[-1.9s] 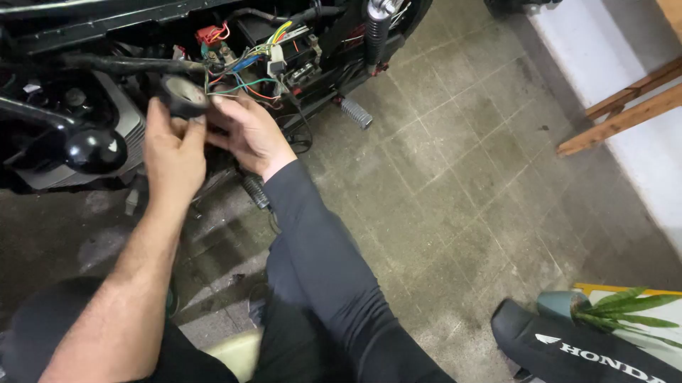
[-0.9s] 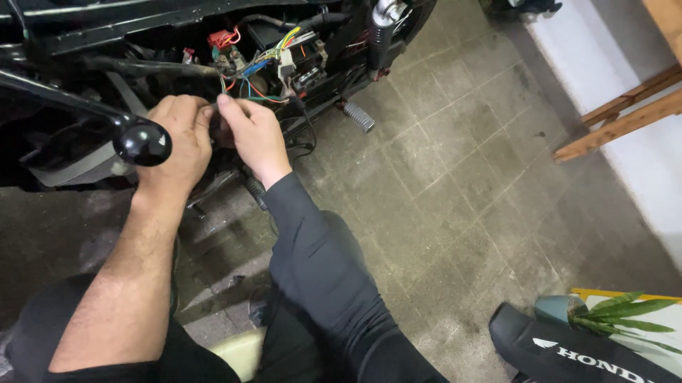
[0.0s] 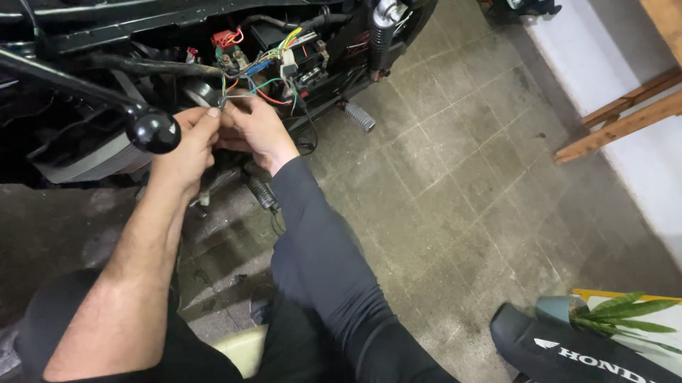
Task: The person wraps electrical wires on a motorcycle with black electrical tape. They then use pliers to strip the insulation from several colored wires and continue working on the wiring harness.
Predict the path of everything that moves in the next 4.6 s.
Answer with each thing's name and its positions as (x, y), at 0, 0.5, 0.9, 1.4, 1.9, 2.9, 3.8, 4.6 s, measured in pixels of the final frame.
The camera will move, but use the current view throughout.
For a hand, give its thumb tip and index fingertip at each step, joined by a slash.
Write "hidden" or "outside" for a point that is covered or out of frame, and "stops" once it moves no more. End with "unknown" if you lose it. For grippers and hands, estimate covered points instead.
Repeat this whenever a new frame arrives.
roll of black electrical tape: (200, 97) (208, 100) (237, 108) (224, 122) (202, 99) (194, 82) (187, 85) (198, 80)
bundle of colored wires: (234, 96) (236, 90) (238, 92) (239, 94) (239, 94) (235, 94) (234, 105) (225, 111)
left hand: (215, 111)/(224, 127) (207, 105)/(203, 84) (207, 107)/(207, 95) (207, 94)/(206, 95) (213, 108)/(209, 120) (211, 104)/(208, 98) (206, 107)/(204, 100) (215, 102)/(216, 104)
right hand: (224, 100)/(219, 99) (234, 109)/(220, 96) (214, 96)/(222, 108) (234, 110)/(227, 123) (229, 103)/(214, 105) (243, 111)/(242, 109) (226, 116)/(242, 108) (229, 119)/(211, 130)

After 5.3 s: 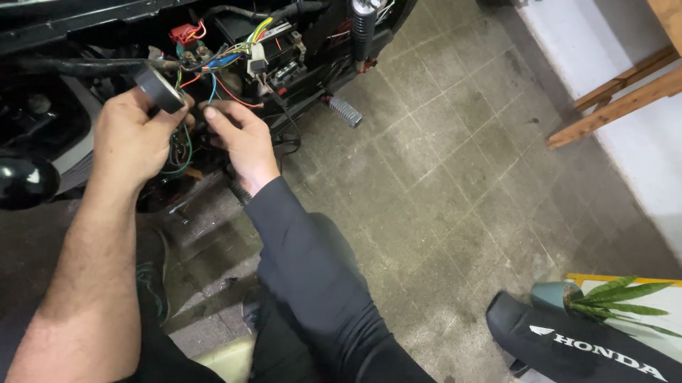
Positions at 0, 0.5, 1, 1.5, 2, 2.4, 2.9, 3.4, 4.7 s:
roll of black electrical tape: (159, 88) (164, 94) (164, 96) (176, 95) (196, 107) (207, 109) (188, 102) (169, 95) (222, 104)
bundle of colored wires: (185, 126) (178, 141) (184, 139) (188, 140) (190, 86) (192, 92) (186, 106) (198, 114) (196, 94)
left hand: (181, 106)/(186, 101) (183, 109)/(181, 104) (175, 106)/(177, 92) (179, 106)/(176, 100) (177, 108)/(173, 99) (189, 104)/(182, 98) (177, 96)/(192, 124) (187, 106)/(206, 125) (187, 99)/(198, 108)
right hand: (209, 112)/(203, 106) (192, 102)/(187, 99) (203, 118)/(185, 97) (221, 80)/(196, 89) (199, 92)/(196, 109) (204, 82)/(204, 97) (200, 93)/(192, 104) (217, 87)/(208, 110) (208, 94)/(211, 101)

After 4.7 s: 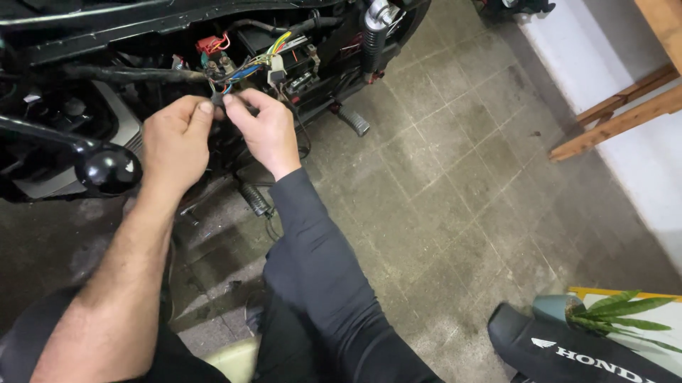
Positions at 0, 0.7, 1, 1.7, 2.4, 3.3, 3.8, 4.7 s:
roll of black electrical tape: (240, 109) (197, 99) (209, 94) (239, 103) (203, 98) (198, 99) (193, 104) (193, 83)
bundle of colored wires: (215, 98) (228, 124) (232, 108) (218, 95) (220, 113) (224, 125) (227, 129) (222, 102)
left hand: (207, 103)/(216, 112) (220, 108)/(242, 113) (216, 106)/(216, 99) (212, 105)/(205, 101) (212, 99)/(231, 117) (216, 106)/(237, 119) (219, 109)/(243, 119) (217, 105)/(205, 97)
right hand: (227, 99)/(229, 105) (233, 89)/(215, 105) (254, 81)/(224, 93) (219, 93)/(218, 105) (230, 95)/(215, 106) (230, 95)/(218, 117) (221, 108)/(211, 110) (216, 96)/(194, 87)

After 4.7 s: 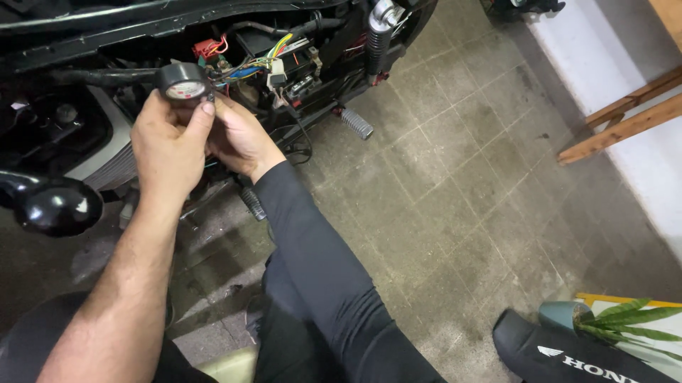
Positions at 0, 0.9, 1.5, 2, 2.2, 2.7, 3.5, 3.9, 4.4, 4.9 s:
roll of black electrical tape: (182, 83) (246, 102) (217, 102) (195, 102) (191, 94) (218, 101) (192, 98) (181, 96) (216, 109) (202, 106)
bundle of colored wires: (213, 102) (217, 99) (209, 107) (227, 129) (222, 130) (221, 129) (218, 127) (211, 128) (213, 120) (215, 110)
left hand: (208, 105)/(195, 98) (204, 104)/(204, 99) (198, 101)/(212, 118) (218, 111)/(236, 120) (213, 108)/(221, 112) (210, 113)/(205, 107) (206, 113)/(220, 128) (202, 115)/(198, 114) (199, 116)/(191, 104) (207, 112)/(201, 110)
right hand: (207, 97)/(185, 87) (226, 88)/(225, 102) (226, 93)/(217, 102) (228, 92)/(224, 109) (234, 86)/(217, 104) (186, 102)/(224, 95) (224, 100)/(212, 97) (208, 103)/(196, 94) (182, 97)/(212, 95) (223, 105)/(221, 124)

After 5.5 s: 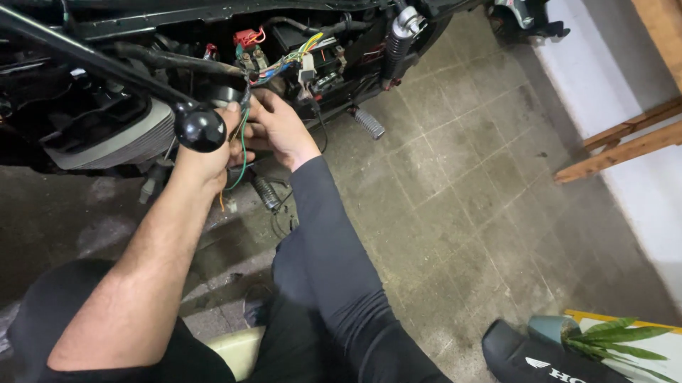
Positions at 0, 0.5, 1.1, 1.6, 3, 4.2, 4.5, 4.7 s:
roll of black electrical tape: (216, 95) (232, 94) (242, 89) (260, 113) hidden (244, 132) stops
bundle of colored wires: (242, 126) (244, 135) (251, 149) (242, 126) (248, 113) (243, 104) (243, 102) (243, 96)
left hand: (234, 105)/(242, 117) (237, 111)/(244, 111) (246, 121)/(240, 114) (244, 115)/(236, 108) (238, 108)/(234, 104) (229, 109)/(231, 107) (233, 104)/(243, 110) (239, 100)/(245, 109)
right hand: (249, 98)/(241, 98) (283, 73)/(228, 95) (235, 87)/(242, 75) (255, 98)/(253, 112) (237, 128)/(249, 93) (259, 114)/(248, 106) (255, 120)/(242, 117) (251, 129)/(246, 112)

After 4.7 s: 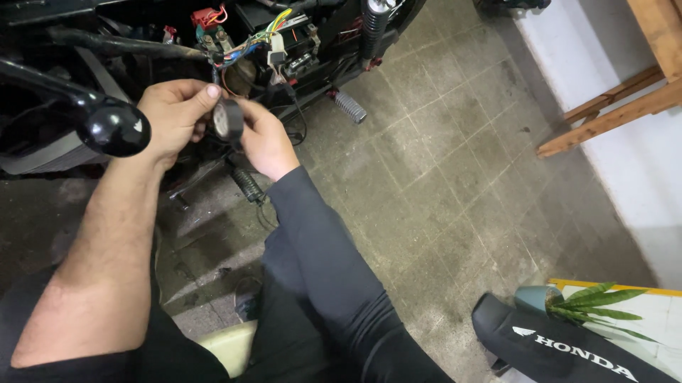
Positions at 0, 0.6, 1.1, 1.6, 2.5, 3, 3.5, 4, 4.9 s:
roll of black electrical tape: (227, 120) (241, 95) (248, 90) (251, 92) (233, 109) (223, 118) (213, 133) (213, 130) (208, 128)
bundle of colored wires: (218, 84) (220, 86) (230, 121) (233, 126) (229, 110) (231, 114) (230, 120) (234, 121) (234, 127)
left hand: (215, 88)/(222, 98) (215, 93)/(224, 95) (226, 109)/(230, 105) (226, 109)/(225, 111) (218, 107)/(209, 103) (216, 98)/(208, 88) (215, 97)/(215, 92) (220, 111)/(222, 93) (216, 110)/(214, 89)
right hand: (230, 119)/(224, 101) (222, 116)/(248, 71) (224, 98)/(247, 70) (235, 87)/(236, 91) (218, 129)/(224, 96) (218, 132)/(232, 90) (218, 151)/(225, 95) (241, 135)/(236, 120) (247, 132)/(242, 125)

